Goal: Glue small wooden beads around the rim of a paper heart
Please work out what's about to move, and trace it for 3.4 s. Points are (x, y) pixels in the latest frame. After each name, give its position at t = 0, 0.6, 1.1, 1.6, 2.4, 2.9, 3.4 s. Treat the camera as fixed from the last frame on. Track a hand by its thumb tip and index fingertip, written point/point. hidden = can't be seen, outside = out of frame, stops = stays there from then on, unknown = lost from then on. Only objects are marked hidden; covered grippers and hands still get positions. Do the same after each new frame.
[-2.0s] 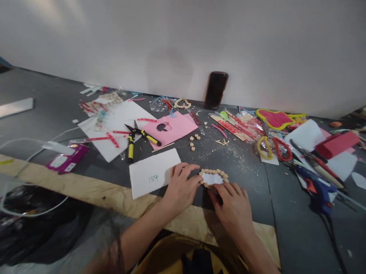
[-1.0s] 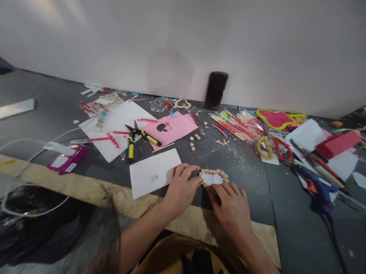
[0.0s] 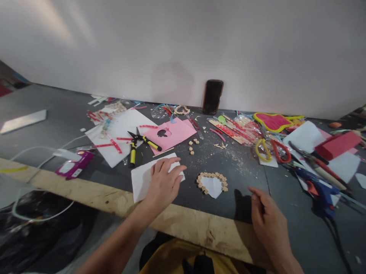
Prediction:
left hand: (179, 174)/(185, 168) (216, 178)/(217, 172) (215, 178)/(217, 173) (216, 178)/(217, 175) (214, 178)/(216, 173) (212, 177)/(215, 173) (213, 174)/(214, 174)
right hand: (252, 197)/(247, 190) (253, 201)/(245, 193) (250, 201)/(242, 193) (250, 201)/(242, 193) (225, 179)/(222, 172) (218, 177)/(218, 173) (219, 177)/(218, 174)

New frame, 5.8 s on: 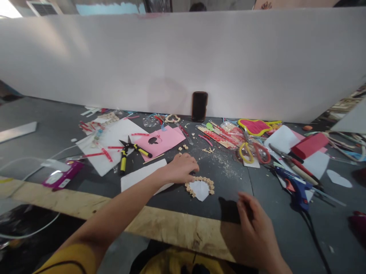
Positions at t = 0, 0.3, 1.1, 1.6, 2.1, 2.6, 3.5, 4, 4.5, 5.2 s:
right hand: (239, 202)/(235, 194) (208, 181)/(206, 174) (200, 179)/(198, 172) (199, 178)/(197, 175) (200, 179)/(197, 176) (202, 177)/(201, 172) (204, 178)/(200, 175) (203, 178)/(200, 176) (205, 178)/(202, 173) (226, 206)/(224, 199)

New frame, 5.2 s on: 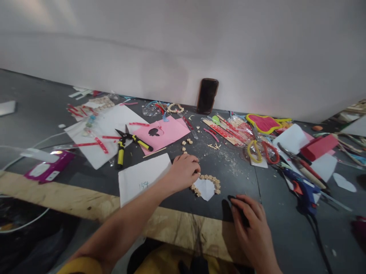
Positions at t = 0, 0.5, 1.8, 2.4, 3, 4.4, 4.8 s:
left hand: (199, 172)/(199, 175) (199, 172)/(198, 173) (195, 175)/(194, 175) (188, 182)/(188, 177) (189, 181)/(189, 179) (190, 180)/(192, 177) (205, 180)/(209, 172)
right hand: (234, 209)/(231, 201) (233, 208)/(230, 200) (234, 208)/(230, 202) (234, 208)/(230, 202) (234, 208)/(230, 202) (231, 192)/(228, 184) (216, 180)/(215, 172)

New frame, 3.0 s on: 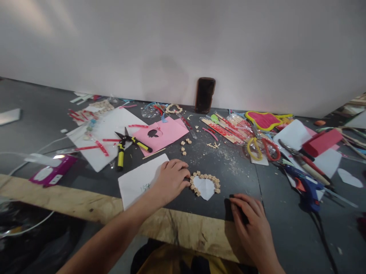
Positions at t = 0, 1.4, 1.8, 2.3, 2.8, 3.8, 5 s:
left hand: (189, 181)/(189, 179) (189, 179)/(191, 176) (204, 179)/(208, 171) (191, 159)/(198, 159) (203, 176)/(205, 173) (205, 175)/(206, 175) (206, 175)/(206, 175)
right hand: (234, 207)/(230, 201) (231, 191)/(227, 183) (215, 179)/(214, 171) (212, 178)/(210, 174) (212, 178)/(211, 175) (212, 179)/(210, 173) (214, 179)/(214, 175)

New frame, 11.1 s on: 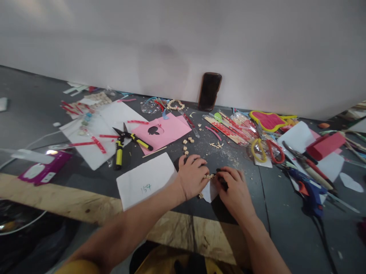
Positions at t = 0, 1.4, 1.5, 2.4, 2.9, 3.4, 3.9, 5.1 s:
left hand: (209, 177)/(208, 176) (209, 177)/(208, 176) (209, 177)/(208, 176) (196, 170)/(201, 163) (184, 194)/(192, 191) (183, 196)/(192, 197) (181, 196)/(191, 196) (180, 187)/(186, 183)
right hand: (217, 178)/(216, 175) (222, 181)/(221, 177) (222, 181)/(221, 177) (222, 192)/(226, 186) (221, 194)/(225, 189) (220, 187)/(227, 191) (225, 185)/(227, 188) (234, 198)/(233, 193)

